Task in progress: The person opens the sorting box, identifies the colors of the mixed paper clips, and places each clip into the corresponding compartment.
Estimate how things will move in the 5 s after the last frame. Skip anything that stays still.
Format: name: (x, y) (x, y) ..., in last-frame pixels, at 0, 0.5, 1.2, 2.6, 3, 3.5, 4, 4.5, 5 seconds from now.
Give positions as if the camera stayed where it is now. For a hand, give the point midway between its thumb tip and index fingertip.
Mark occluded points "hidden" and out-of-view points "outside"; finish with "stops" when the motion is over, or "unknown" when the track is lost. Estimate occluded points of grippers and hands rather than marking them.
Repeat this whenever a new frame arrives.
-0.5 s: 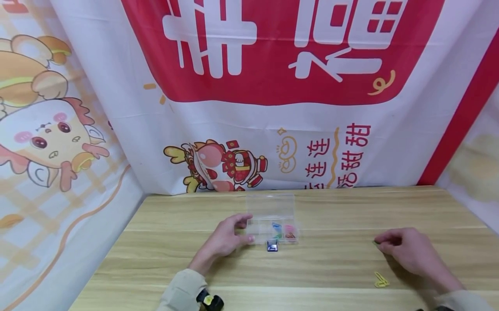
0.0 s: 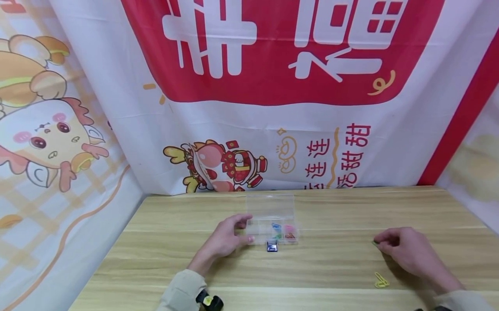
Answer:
green paper clip: (376, 244) (376, 245) (361, 238) (279, 231) hidden hidden hidden hidden hidden
yellow paper clip: (380, 277) (380, 277) (380, 277) (380, 277) (380, 277) (380, 277) (379, 276) (378, 273) (374, 265)
right hand: (372, 242) (371, 243) (357, 236) (278, 231) (314, 235) (365, 260) (373, 275) (373, 274) (366, 260)

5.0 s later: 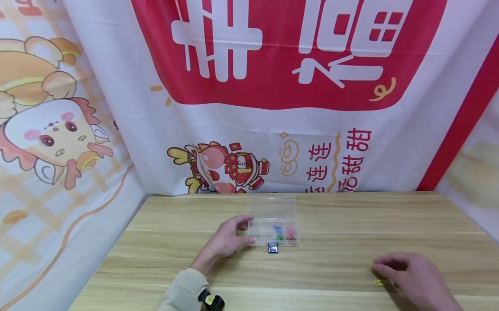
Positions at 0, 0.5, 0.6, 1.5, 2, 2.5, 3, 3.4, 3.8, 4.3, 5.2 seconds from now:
yellow paper clip: (373, 267) (350, 244) (347, 241) hidden hidden hidden hidden hidden hidden hidden hidden
right hand: (366, 262) (348, 244) (342, 240) (268, 223) (263, 221) (301, 215) (353, 241) (366, 272) (367, 274) (364, 266) (257, 222)

